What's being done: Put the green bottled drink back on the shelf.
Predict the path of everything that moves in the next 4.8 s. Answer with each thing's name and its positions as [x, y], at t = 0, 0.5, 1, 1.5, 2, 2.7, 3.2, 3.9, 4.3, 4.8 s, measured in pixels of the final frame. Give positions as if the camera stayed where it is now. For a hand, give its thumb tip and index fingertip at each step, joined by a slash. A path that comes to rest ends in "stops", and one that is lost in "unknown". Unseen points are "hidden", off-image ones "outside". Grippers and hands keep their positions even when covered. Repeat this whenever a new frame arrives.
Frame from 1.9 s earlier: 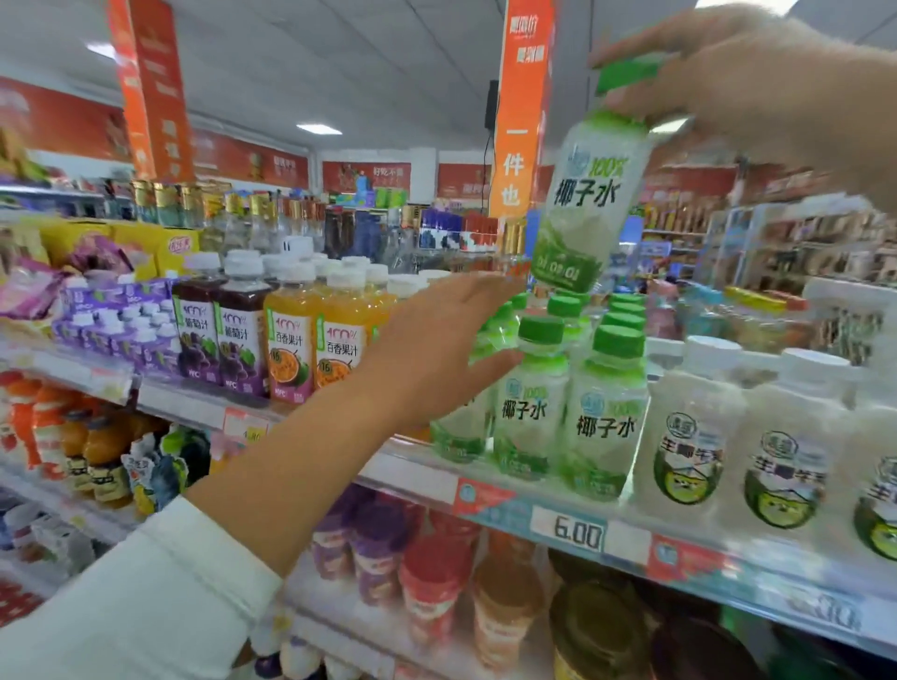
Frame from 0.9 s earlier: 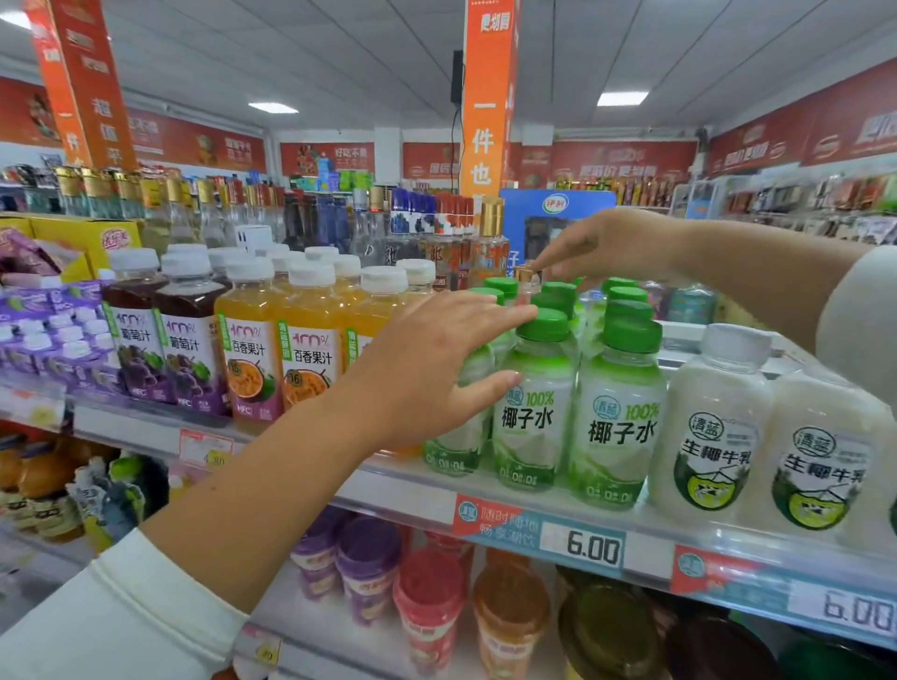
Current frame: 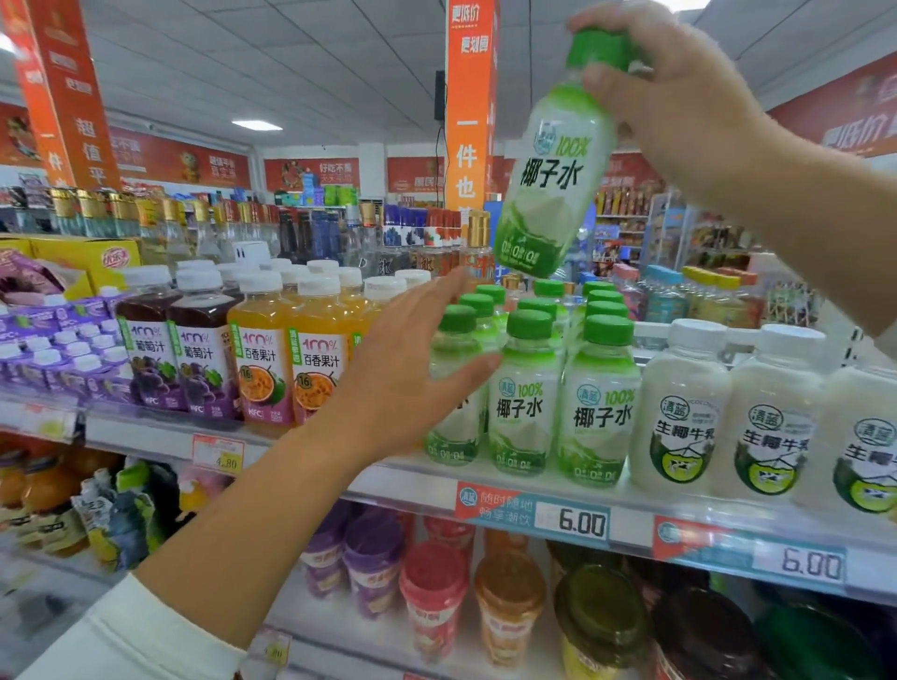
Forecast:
green-capped coconut water bottle: [558, 165] [354, 572] outside outside outside outside outside [619, 169] [559, 234] [545, 289]
left hand: [506, 358]/[475, 265] outside/[369, 542] outside outside outside outside outside [527, 325]/[531, 266] [531, 345]/[530, 300] [524, 344]/[518, 303]
right hand: [589, 69]/[569, 27] [380, 460]/[372, 437] [336, 623]/[329, 591] outside/[341, 629] outside/[367, 638] [372, 675]/[378, 646] [406, 650]/[423, 612] [627, 85]/[618, 43] [550, 190]/[548, 160] [539, 304]/[523, 293]

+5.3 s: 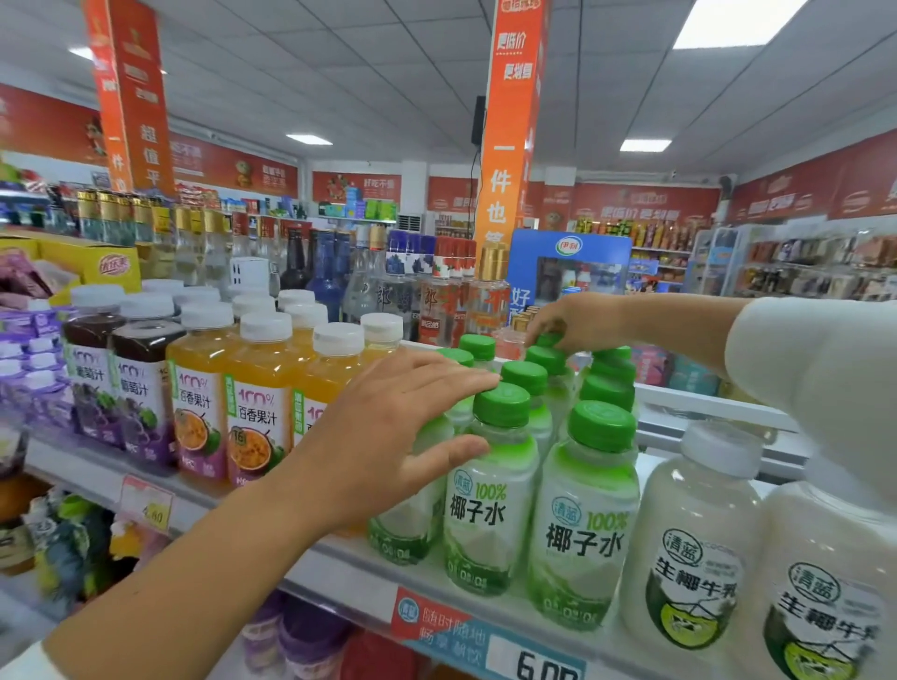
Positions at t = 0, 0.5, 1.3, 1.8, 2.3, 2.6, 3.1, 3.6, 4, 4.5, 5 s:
green-capped coconut water bottle: [552, 341] [586, 193] outside outside outside outside outside outside [667, 365] [587, 257] [556, 332]
left hand: [487, 432]/[495, 369] [481, 440]/[433, 310] outside outside outside unknown
right hand: [556, 350]/[523, 345] [634, 77]/[665, 21] outside outside outside outside outside outside [732, 203]/[733, 116] [582, 198]/[580, 163] [547, 306]/[541, 284]

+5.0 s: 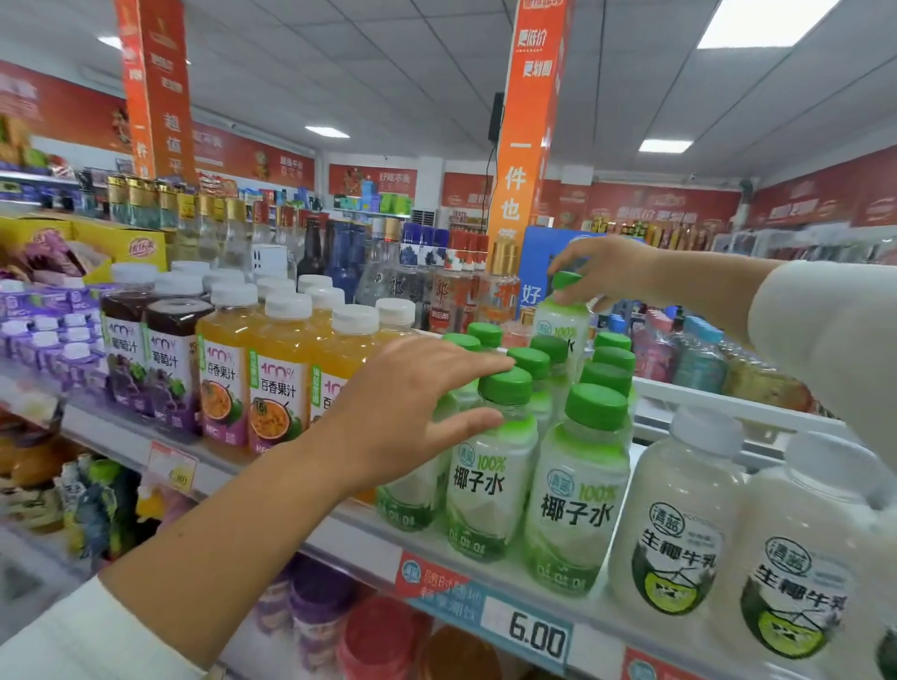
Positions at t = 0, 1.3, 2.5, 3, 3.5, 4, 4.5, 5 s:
green-capped coconut water bottle: [561, 324] [551, 347] stops
green-capped coconut water bottle: [577, 491] [582, 472] outside outside outside outside outside outside
left hand: [506, 410]/[512, 355] [504, 446]/[513, 352] outside outside outside outside outside outside
right hand: [553, 299]/[548, 278] [575, 394]/[563, 336] outside outside outside outside outside outside

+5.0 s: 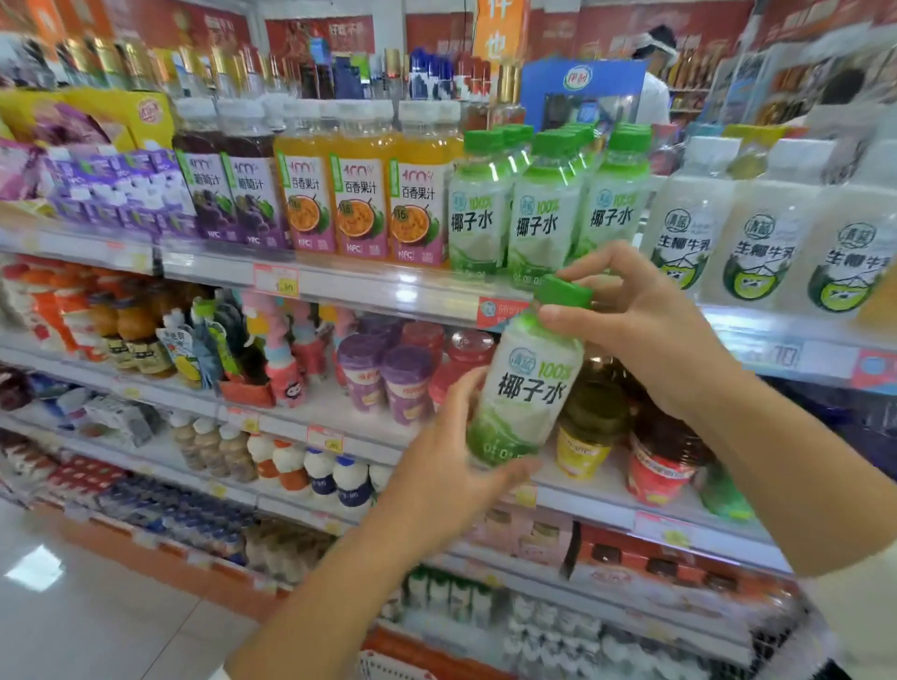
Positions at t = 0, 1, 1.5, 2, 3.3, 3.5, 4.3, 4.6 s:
green-capped coconut water bottle: [526, 379] [608, 217] stops
green-capped coconut water bottle: [614, 200] [623, 160] [627, 139] [650, 53] [411, 421] [411, 442] [436, 468] [442, 474]
left hand: [550, 455]/[505, 361] [570, 174]/[562, 119] [570, 155]/[571, 118] [578, 141]/[578, 101] [435, 503]/[423, 463] [445, 508]/[396, 444] [436, 545]/[435, 494] [463, 547]/[418, 476]
right hand: [541, 317]/[562, 289] [598, 164]/[593, 137] [642, 143]/[599, 136] outside [418, 349]/[424, 337] [426, 370]/[435, 353] [468, 397]/[465, 375] [471, 402]/[482, 386]

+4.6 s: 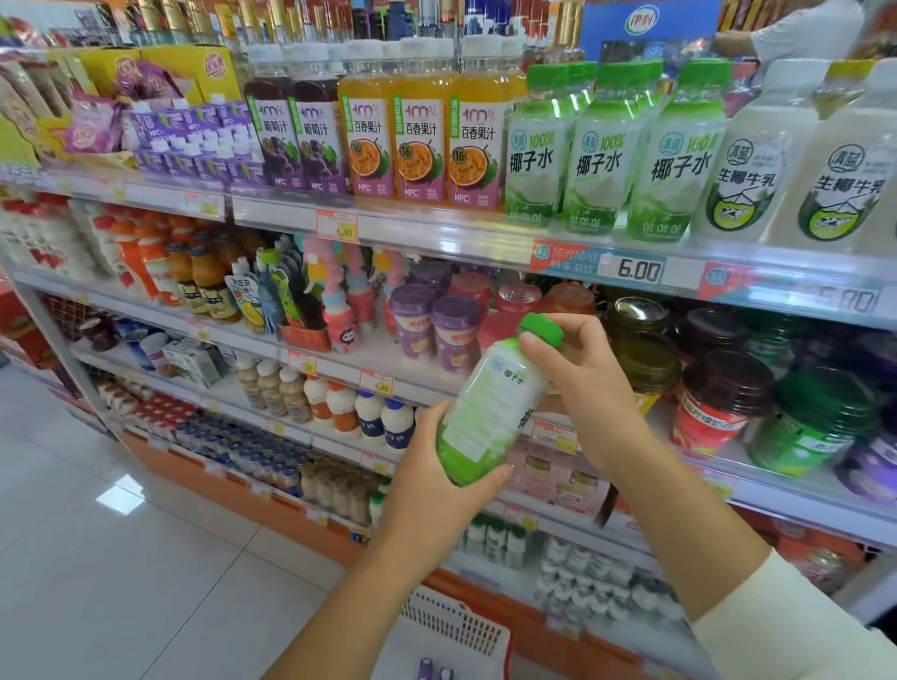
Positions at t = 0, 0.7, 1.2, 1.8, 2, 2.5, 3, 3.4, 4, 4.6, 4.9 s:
green-capped coconut water bottle: [495, 401] [513, 386] [622, 243] outside outside [719, 36] [722, 47] stops
green-capped coconut water bottle: hidden hidden hidden hidden hidden hidden [711, 63] [758, 14] [651, 91] [503, 374] [493, 411]
left hand: [513, 465]/[473, 400] [527, 453]/[486, 381] [618, 331]/[584, 250] [673, 73]/[671, 23] [687, 94]/[684, 43] [698, 103]/[687, 60] [703, 105]/[703, 44] [706, 94]/[701, 19] [666, 168]/[641, 136] [533, 432]/[487, 355] [493, 463]/[490, 433]
right hand: [526, 334]/[536, 321] [551, 328]/[551, 313] [643, 189]/[656, 159] outside outside [692, 86]/[675, 57] [718, 82]/[681, 63] outside outside [529, 299]/[533, 283] [539, 343]/[531, 320]

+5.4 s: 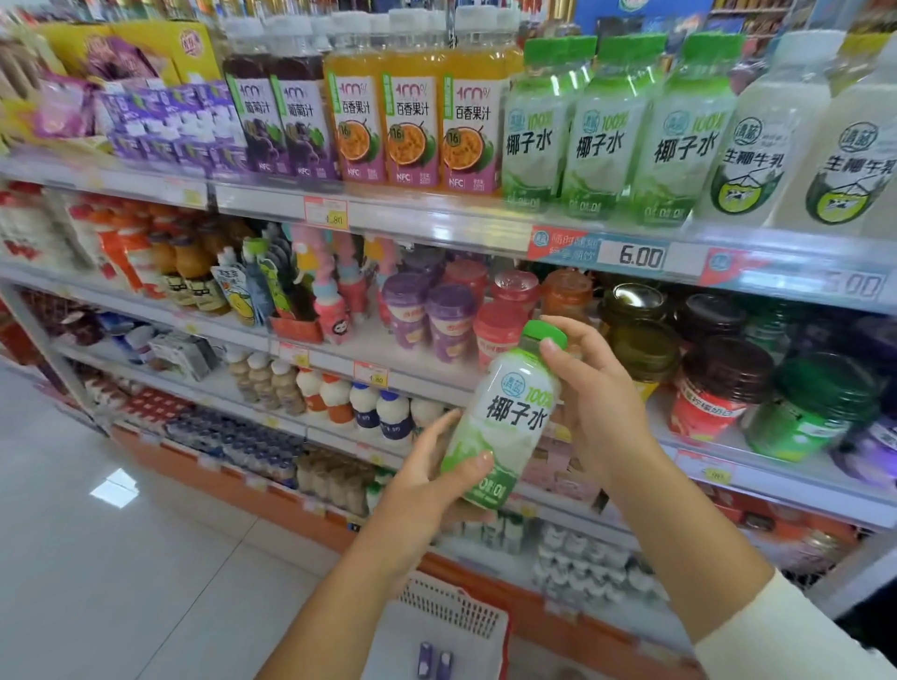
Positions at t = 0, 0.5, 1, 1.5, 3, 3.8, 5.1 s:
green-capped coconut water bottle: [503, 416] [505, 419] [513, 415] [530, 431] [716, 32] [696, 67] hidden
green-capped coconut water bottle: hidden hidden hidden hidden hidden [705, 38] [598, 285]
left hand: [500, 463]/[477, 414] [530, 479]/[501, 433] [531, 488]/[497, 429] [533, 492]/[496, 416] [718, 63]/[715, 21] [722, 60]/[712, 24] [608, 363]/[586, 319]
right hand: [539, 343]/[536, 323] [542, 343]/[532, 323] [561, 350]/[549, 329] [566, 365]/[562, 349] [710, 18]/outside [711, 58]/[665, 49] [646, 181]/[634, 154]

